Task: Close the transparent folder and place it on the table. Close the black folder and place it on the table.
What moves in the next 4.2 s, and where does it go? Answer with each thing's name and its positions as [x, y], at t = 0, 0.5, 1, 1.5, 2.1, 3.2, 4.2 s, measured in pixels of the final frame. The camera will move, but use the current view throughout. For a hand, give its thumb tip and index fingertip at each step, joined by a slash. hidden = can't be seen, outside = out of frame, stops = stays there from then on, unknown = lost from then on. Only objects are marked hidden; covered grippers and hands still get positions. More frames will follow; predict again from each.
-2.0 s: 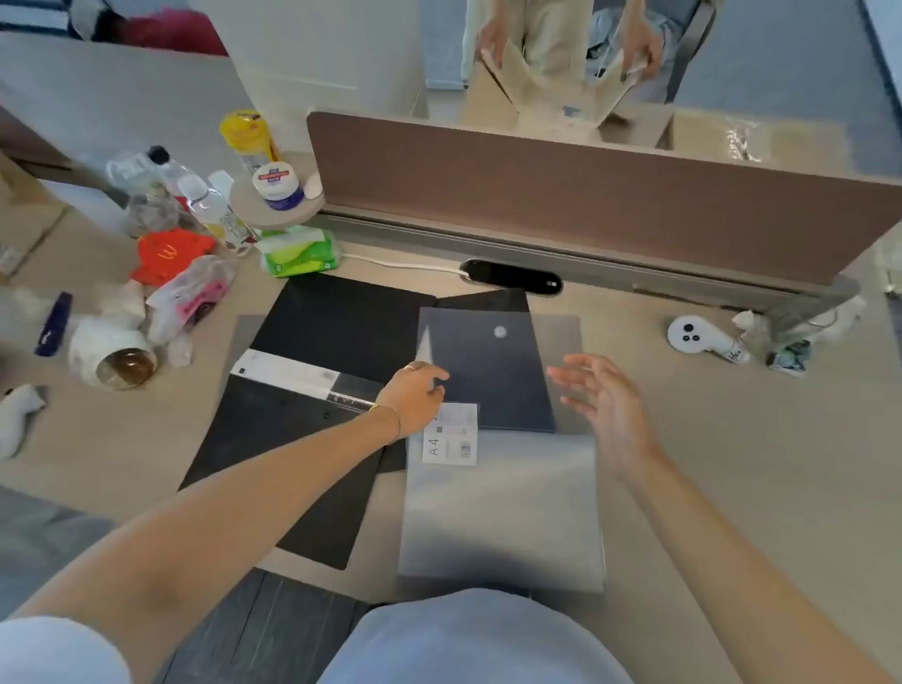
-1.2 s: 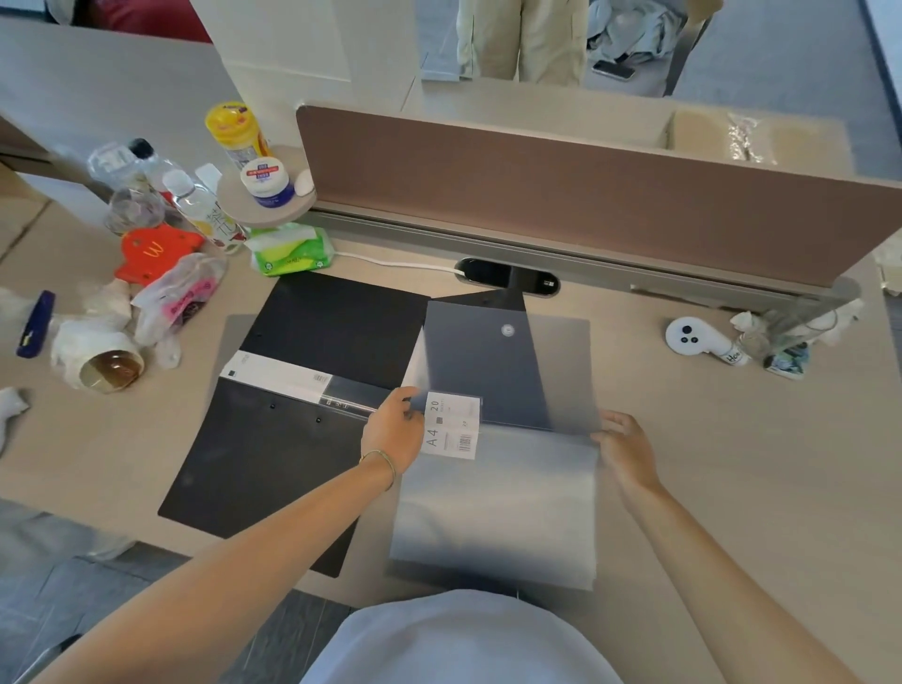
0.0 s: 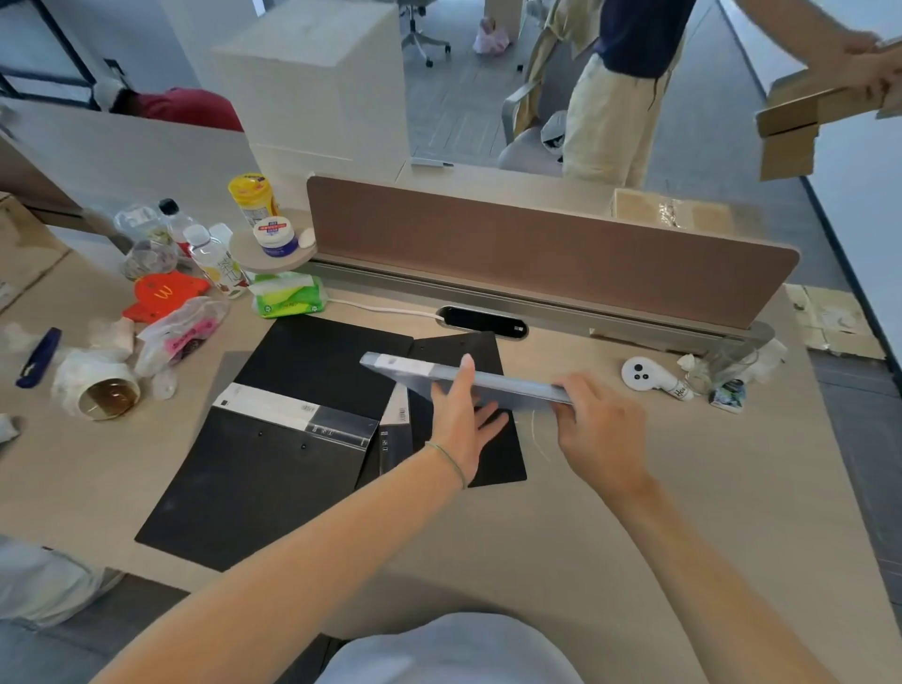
translucent gray A4 folder: [472, 384] [497, 379] [530, 422] [598, 465] [651, 482] [626, 456] [626, 456]
black folder with white spine label: [292, 426] [292, 426] [292, 426] [292, 426] [292, 426] [292, 426] [311, 441]
left hand: [476, 364]/[455, 369] [442, 373]/[444, 361] [463, 378]/[468, 377] [545, 431]/[533, 408] [604, 497]/[593, 446] [457, 440]/[451, 397] [236, 392]/[232, 383]
right hand: [563, 400]/[560, 389] [545, 418]/[536, 397] [598, 437]/[621, 401] [662, 490]/[681, 457] [694, 517]/[690, 479] [527, 472]/[521, 429] [376, 443]/[369, 415]

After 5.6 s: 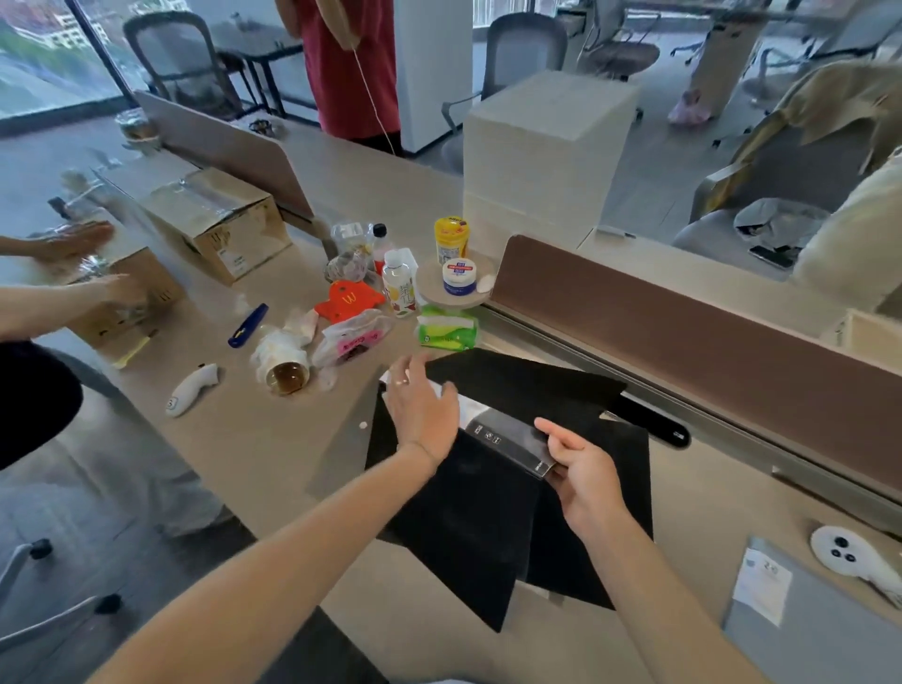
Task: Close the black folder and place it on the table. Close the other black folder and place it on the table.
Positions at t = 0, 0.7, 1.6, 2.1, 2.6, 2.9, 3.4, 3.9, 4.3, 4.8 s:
black folder with white spine label: [486, 451] [497, 390] [557, 456] [691, 551] outside outside outside outside stops
left hand: [449, 386]/[437, 354] [479, 397]/[451, 356] [512, 450]/[493, 415] [655, 538]/[631, 472] outside/[763, 607] outside/[780, 625] outside/[781, 636] [776, 680]/[778, 621] [716, 607]/[720, 557] [547, 531]/[544, 489]
right hand: [550, 443]/[534, 424] [528, 433]/[533, 401] [610, 467]/[639, 410] [744, 580]/[811, 543] outside outside outside outside [800, 668]/[818, 624] [638, 573]/[645, 528]

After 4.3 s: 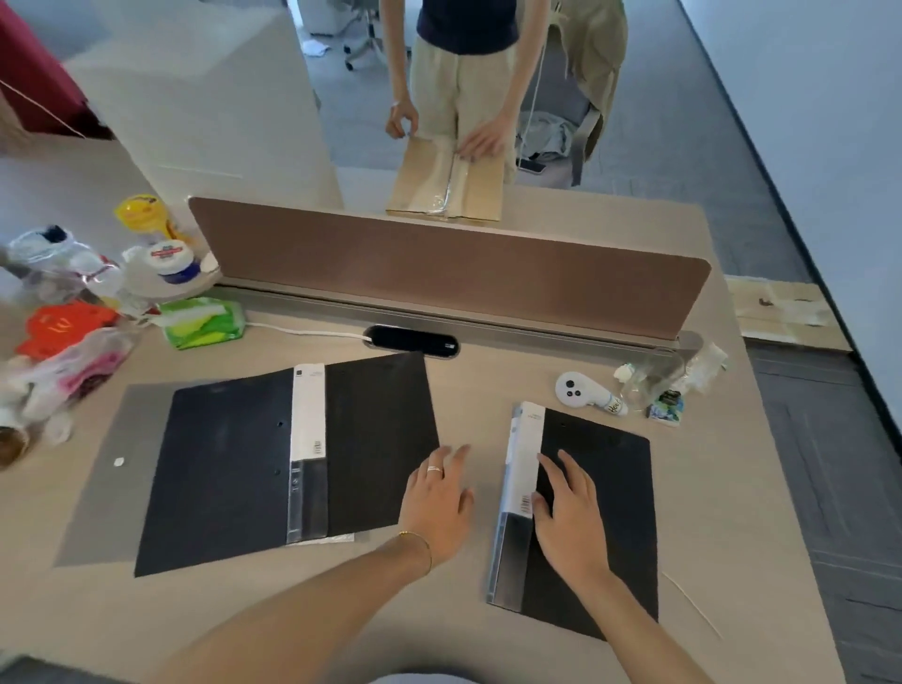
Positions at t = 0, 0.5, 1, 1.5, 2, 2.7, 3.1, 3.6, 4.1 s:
black folder with white spine label: [303, 458] [303, 458] [312, 453] [311, 452] [309, 451] [301, 444] [260, 414] [153, 381] [191, 389]
left hand: [467, 481]/[464, 438] [318, 485]/[310, 446] [269, 526]/[269, 483] [261, 534]/[271, 494] [264, 540]/[275, 496] [266, 531]/[269, 492] [200, 447]/[188, 437] [81, 430]/[61, 423] [120, 425]/[105, 407]
right hand: [533, 496]/[542, 457] [398, 484]/[398, 442] [326, 542]/[359, 503] [375, 515]/[429, 500] [365, 525]/[360, 520] [383, 475]/[381, 474] [338, 452]/[330, 442] [226, 431]/[215, 426] [296, 423]/[304, 399]

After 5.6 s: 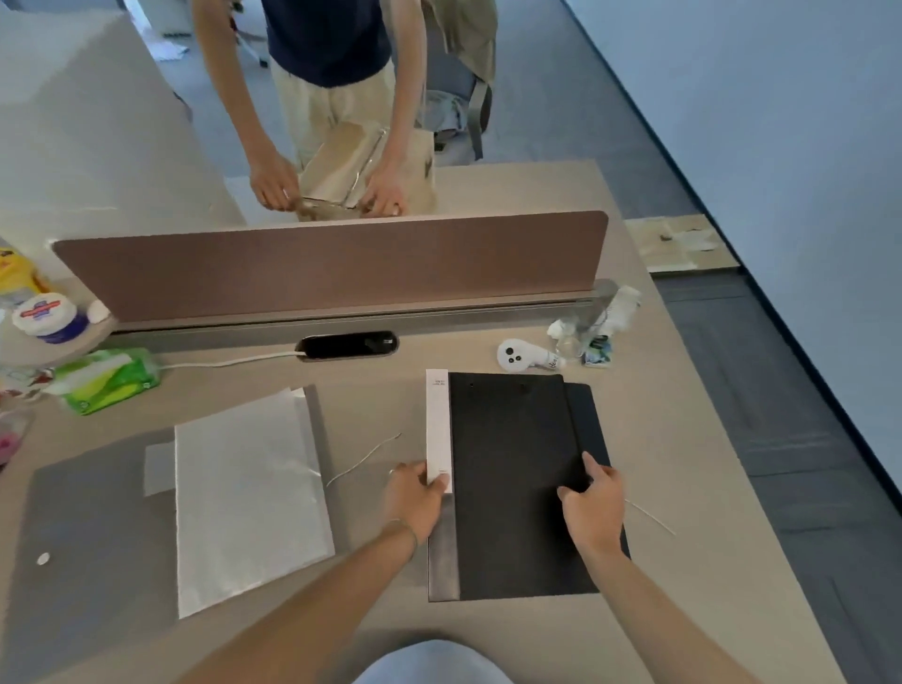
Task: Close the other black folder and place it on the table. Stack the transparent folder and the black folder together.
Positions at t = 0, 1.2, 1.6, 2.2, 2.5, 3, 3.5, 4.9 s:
black folder with white spine label: [510, 484] [549, 473] [539, 460] stops
translucent gray A4 folder: [176, 515] [176, 515] [176, 515] [176, 515] [176, 515] [176, 515] [174, 523] [213, 488]
left hand: [443, 474]/[443, 486] [479, 469]/[470, 446] [428, 474]/[421, 436] [236, 541]/[223, 502] [131, 588]/[121, 549] [23, 647]/[15, 619] [4, 636]/[4, 607] [128, 543]/[142, 510]
right hand: [559, 492]/[584, 459] [596, 489]/[602, 448] [534, 474]/[535, 428] [369, 499]/[350, 449] [262, 520]/[237, 486] [118, 593]/[100, 573] [139, 589]/[120, 572] [211, 471]/[167, 461]

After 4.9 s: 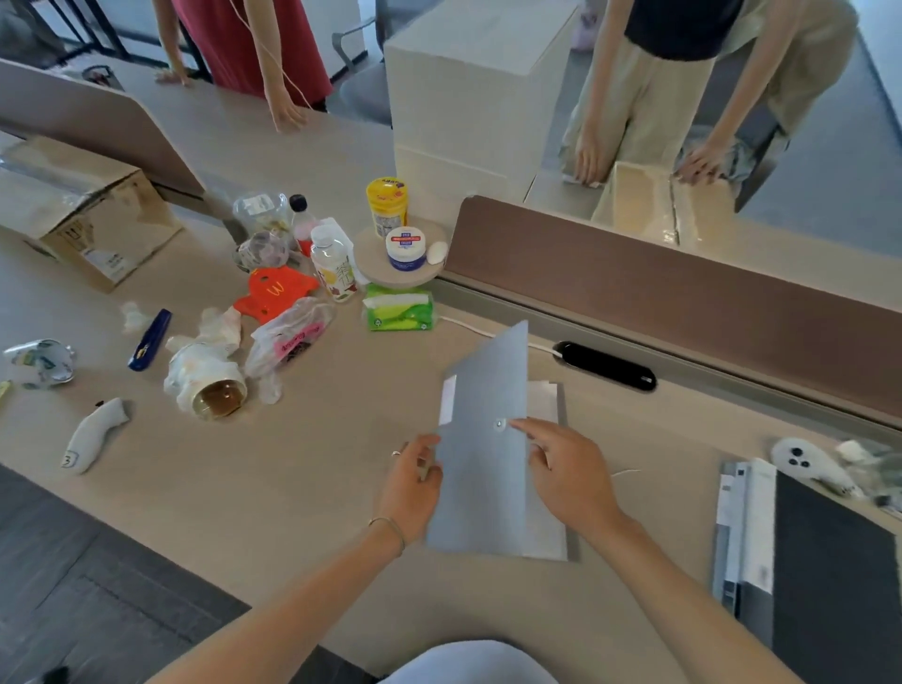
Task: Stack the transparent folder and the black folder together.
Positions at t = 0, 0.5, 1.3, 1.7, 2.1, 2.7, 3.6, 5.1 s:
translucent gray A4 folder: [722, 533] [722, 533] [722, 533] [722, 533] hidden hidden hidden [898, 511]
black folder with white spine label: [737, 543] [737, 543] [737, 543] [737, 543] hidden hidden hidden outside
black folder with white spine label: [820, 581] [820, 581] [820, 581] [820, 581] [820, 581] [820, 581] [820, 581] outside
translucent gray A4 folder: [493, 454] [508, 465] [505, 464] [533, 469] [640, 501] [793, 599] [786, 606] [860, 579]
left hand: [432, 471]/[446, 447] [441, 476]/[450, 452] [464, 450]/[461, 441] [487, 451]/[494, 442] [587, 478]/[593, 463] [761, 568]/[749, 573] [762, 573]/[739, 539] [824, 571]/[820, 525]
right hand: [543, 452]/[509, 424] [574, 492]/[569, 449] [565, 503]/[577, 464] [603, 501]/[617, 472] [751, 537]/[772, 502] outside outside outside

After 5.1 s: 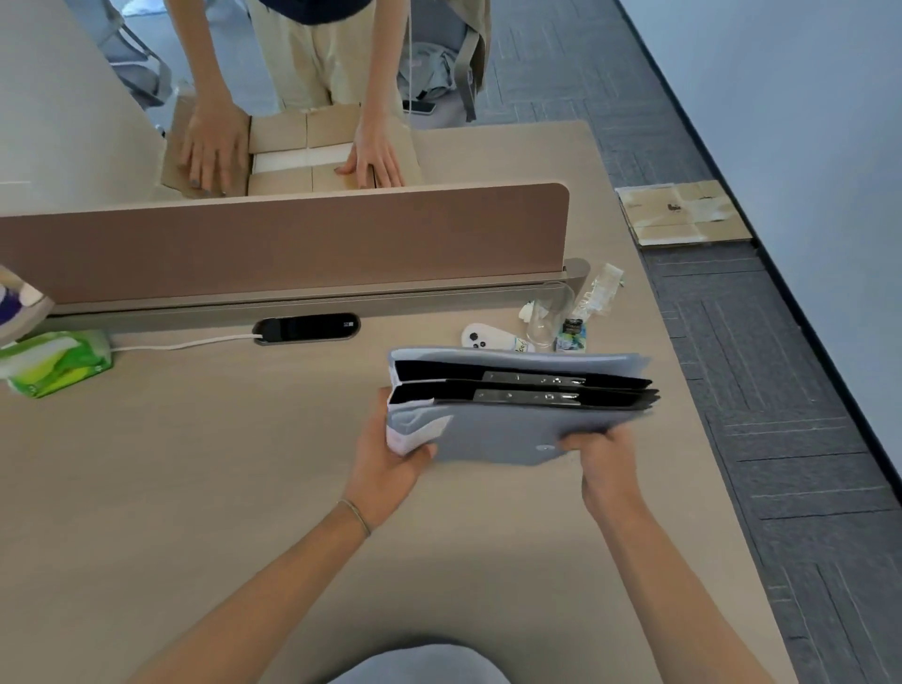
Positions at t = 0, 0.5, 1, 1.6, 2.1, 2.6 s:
translucent gray A4 folder: [519, 360] [496, 332] hidden hidden hidden hidden
black folder with white spine label: [521, 377] [497, 343] hidden hidden hidden hidden
black folder with white spine label: [521, 396] [499, 360] hidden hidden hidden hidden
translucent gray A4 folder: [510, 430] [491, 408] [381, 452] [172, 492] [71, 488] [29, 483]
left hand: [429, 450]/[419, 411] [431, 424]/[421, 395] [334, 441]/[309, 424] [113, 478]/[117, 463] [9, 473]/[28, 463] outside
right hand: [555, 449]/[562, 408] [547, 426]/[555, 405] [454, 445]/[450, 411] [226, 456]/[240, 429] [133, 454]/[149, 437] [73, 451]/[133, 408]

